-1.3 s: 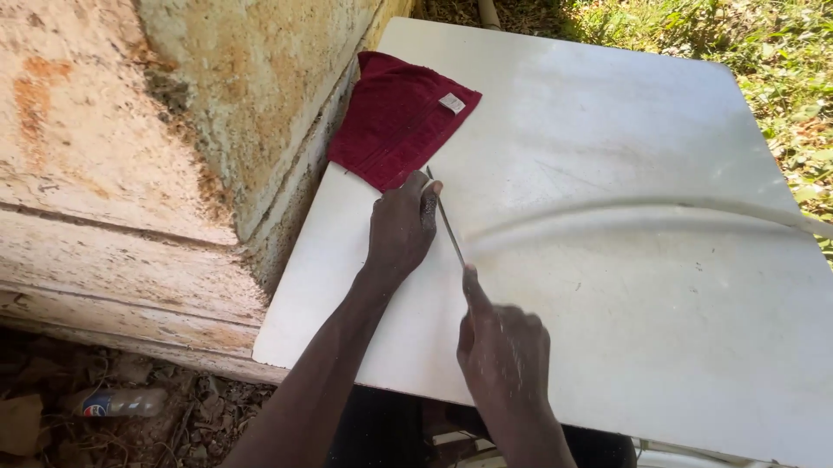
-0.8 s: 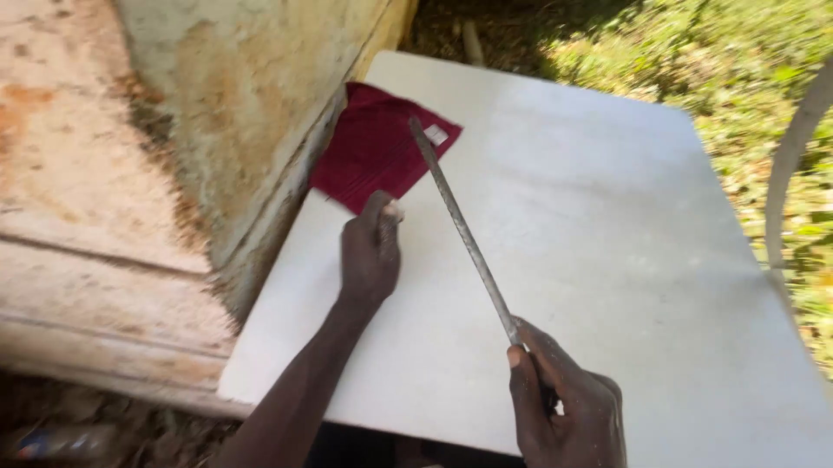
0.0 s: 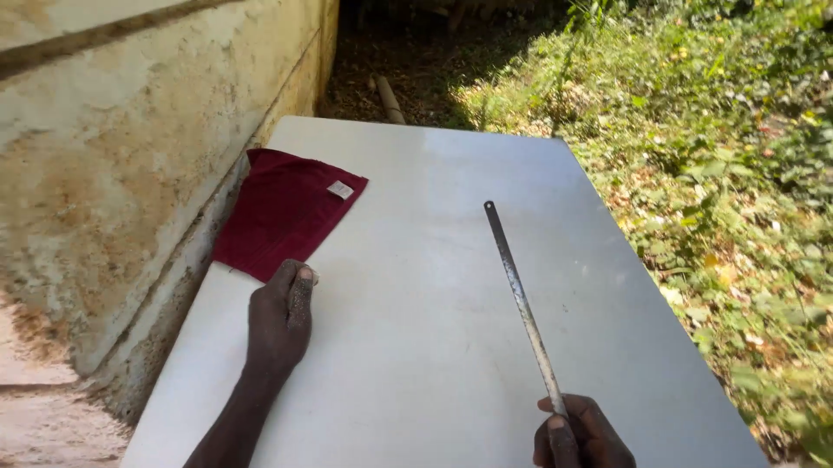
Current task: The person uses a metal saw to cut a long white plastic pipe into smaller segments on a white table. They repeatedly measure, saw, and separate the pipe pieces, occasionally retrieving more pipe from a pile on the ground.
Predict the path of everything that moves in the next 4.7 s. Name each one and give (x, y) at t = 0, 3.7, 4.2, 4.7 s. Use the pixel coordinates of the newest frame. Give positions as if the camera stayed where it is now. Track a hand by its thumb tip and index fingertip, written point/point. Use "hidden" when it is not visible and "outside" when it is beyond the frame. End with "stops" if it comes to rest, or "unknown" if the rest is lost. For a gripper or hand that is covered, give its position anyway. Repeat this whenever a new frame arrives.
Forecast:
short white pipe piece: (311, 276) (296, 392) (353, 332) (376, 334)
left hand: (302, 272)/(309, 288) (320, 373)/(290, 328) (368, 335)/(359, 293) (372, 350)/(377, 329)

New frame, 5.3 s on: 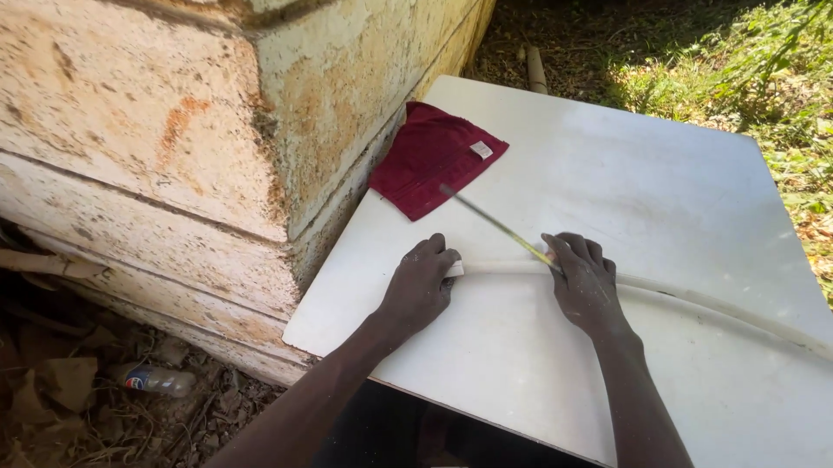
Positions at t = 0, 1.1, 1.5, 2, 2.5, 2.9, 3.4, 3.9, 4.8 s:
metal hacksaw blade: (501, 227) (485, 207) (483, 205) (553, 157) (495, 256) (478, 269) (469, 255) (469, 265) (475, 273)
long white plastic pipe: (651, 289) (614, 250) (600, 249) (600, 251) (608, 253) (617, 253) (605, 255) (582, 255) (593, 265)
short white pipe piece: (454, 269) (445, 245) (447, 245) (449, 250) stops
left hand: (448, 278)/(457, 265) (441, 251)/(448, 235) (445, 251)/(445, 237) (444, 257)/(445, 238) (443, 258)/(446, 239) (440, 255)/(442, 238) (438, 258)/(444, 239) (439, 260)/(444, 241) (445, 261)/(445, 246)
right hand: (552, 257)/(544, 244) (530, 232)/(520, 220) (529, 233)/(519, 220) (548, 216)/(540, 207) (519, 322)/(515, 311) (508, 340)/(503, 322) (488, 339)/(486, 302) (489, 348)/(485, 307) (491, 360)/(494, 328)

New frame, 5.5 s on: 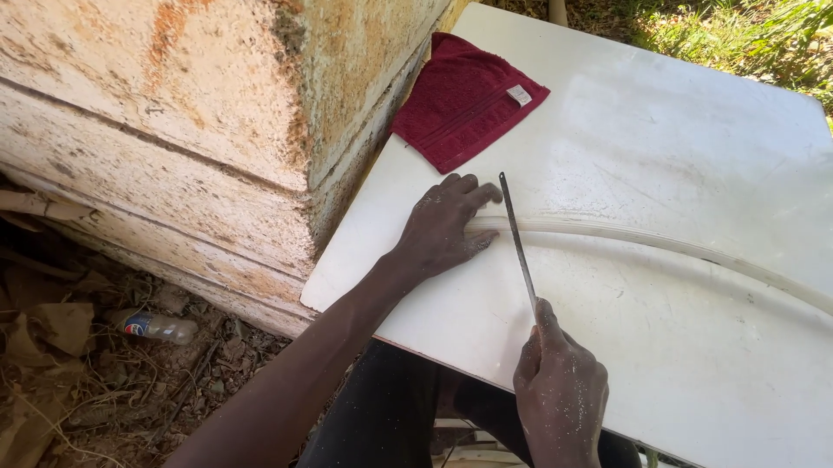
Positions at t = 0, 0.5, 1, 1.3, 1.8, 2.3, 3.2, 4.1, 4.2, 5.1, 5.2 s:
metal hacksaw blade: (518, 243) (512, 221) (506, 200) (511, 236) (510, 224) (503, 196) (500, 176) (499, 178) (500, 177) (498, 167) (506, 199)
long white plastic pipe: (664, 242) (663, 245) (658, 243) (655, 241) (686, 251) (683, 249) (667, 245) stops
left hand: (499, 232)/(501, 201) (501, 232)/(499, 222) (503, 237)/(498, 221) (502, 236)/(495, 218) (500, 236)/(495, 216) (502, 236)/(497, 218) (501, 237)/(499, 218) (501, 237)/(497, 218) stops
right hand: (539, 339)/(542, 302) (524, 308)/(527, 275) (525, 286)/(524, 260) (523, 319)/(522, 295) (530, 309)/(531, 273) (523, 298)/(513, 242) (523, 283)/(511, 224) (513, 284)/(507, 228) (517, 284)/(509, 230) (518, 272)/(510, 214) (525, 308)/(512, 242)

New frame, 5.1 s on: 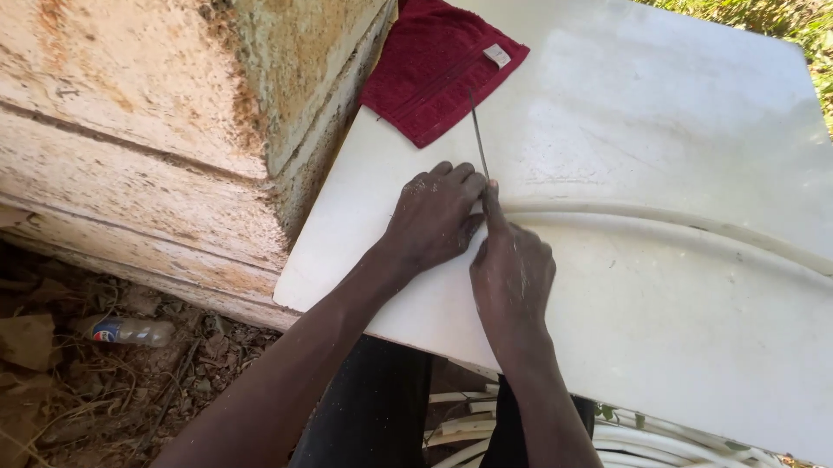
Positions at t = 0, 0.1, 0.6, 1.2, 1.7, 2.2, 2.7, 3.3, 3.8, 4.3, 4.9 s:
metal hacksaw blade: (479, 140) (490, 176) (492, 201) (497, 199) (489, 187) (491, 202) (493, 222) (484, 154) (489, 147) (515, 266) (510, 205)
long white plastic pipe: (657, 214) (656, 215) (649, 211) (654, 214) (658, 213) (663, 218) (670, 222) (695, 228) (684, 229) (692, 238) (715, 249)
left hand: (477, 215)/(478, 197) (479, 218)/(474, 199) (484, 219)/(475, 201) (484, 218)/(480, 199) (478, 215)/(479, 196) (477, 219)/(474, 205) (481, 216)/(472, 200) (478, 216)/(479, 197) (477, 218)/(471, 208) (492, 224)/(480, 210) (493, 227)/(484, 214)
right hand: (505, 253)/(494, 191) (515, 292)/(499, 223) (521, 324)/(507, 250) (514, 317)/(505, 255) (511, 301)/(502, 243) (518, 317)/(503, 251) (519, 346)/(519, 284) (495, 255)/(497, 208) (504, 255)/(496, 204) (530, 367)/(540, 327) (516, 308)/(513, 299)

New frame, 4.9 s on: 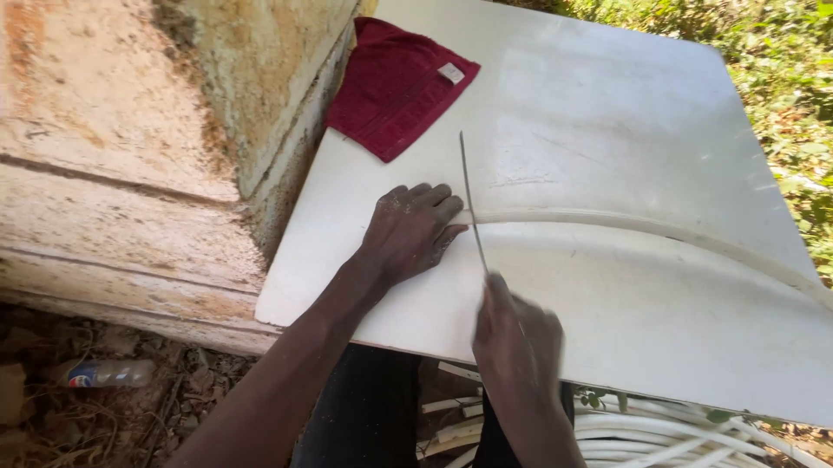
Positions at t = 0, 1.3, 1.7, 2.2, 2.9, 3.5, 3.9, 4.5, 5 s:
metal hacksaw blade: (471, 205) (457, 170) (459, 172) (462, 164) (481, 263) (472, 261) (469, 224) (475, 250) (490, 237)
long white plastic pipe: (653, 227) (672, 235) (660, 234) (670, 227) (653, 223) (637, 220) (641, 210) (643, 207) (649, 210)
left hand: (460, 228)/(450, 217) (462, 229)/(450, 215) (462, 228)/(446, 221) (461, 224)/(450, 218) (464, 217)/(447, 209) (460, 212)/(444, 206) (462, 211)/(448, 204) (458, 203)/(448, 191) (459, 204)/(449, 192)
right hand: (486, 300)/(483, 292) (476, 257)/(477, 261) (480, 259)/(479, 244) (483, 255)/(480, 244) (506, 369)/(506, 343) (486, 356)/(487, 362) (487, 321)/(484, 311) (500, 357)/(496, 338) (517, 351)/(509, 331)

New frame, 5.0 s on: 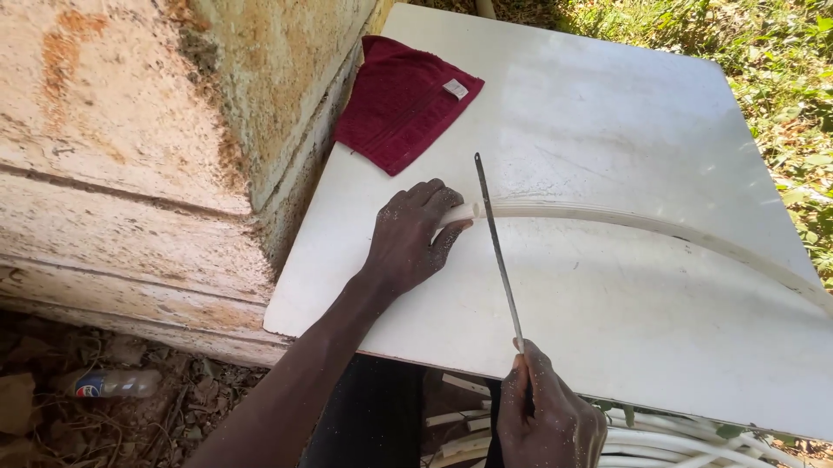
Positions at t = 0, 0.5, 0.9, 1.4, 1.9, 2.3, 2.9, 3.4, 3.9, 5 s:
metal hacksaw blade: (498, 251) (477, 206) (483, 217) (479, 197) (484, 252) (484, 203) (472, 219) (473, 234) (615, 220) (546, 161)
long white plastic pipe: (655, 225) (663, 250) (656, 241) (666, 265) (666, 247) (670, 262) (662, 261) (680, 298) (680, 298) (681, 258)
short white pipe piece: hidden hidden hidden hidden hidden hidden hidden (435, 213) (460, 214) (517, 218)
left hand: (468, 219)/(458, 207) (479, 241)/(471, 226) (477, 232)/(468, 220) (482, 239)/(475, 225) (470, 220)/(463, 209) (477, 234)/(470, 220) (464, 219)/(458, 209) (446, 202)/(438, 190) (470, 224)/(477, 193) (513, 227)/(516, 211)
right hand: (525, 364)/(517, 343) (498, 289)/(497, 289) (503, 312)/(505, 327) (501, 279)/(495, 287) (504, 358)/(501, 339) (487, 308)/(487, 291) (476, 309)/(476, 301) (486, 325)/(482, 304) (627, 328)/(616, 313) (598, 224)/(587, 223)

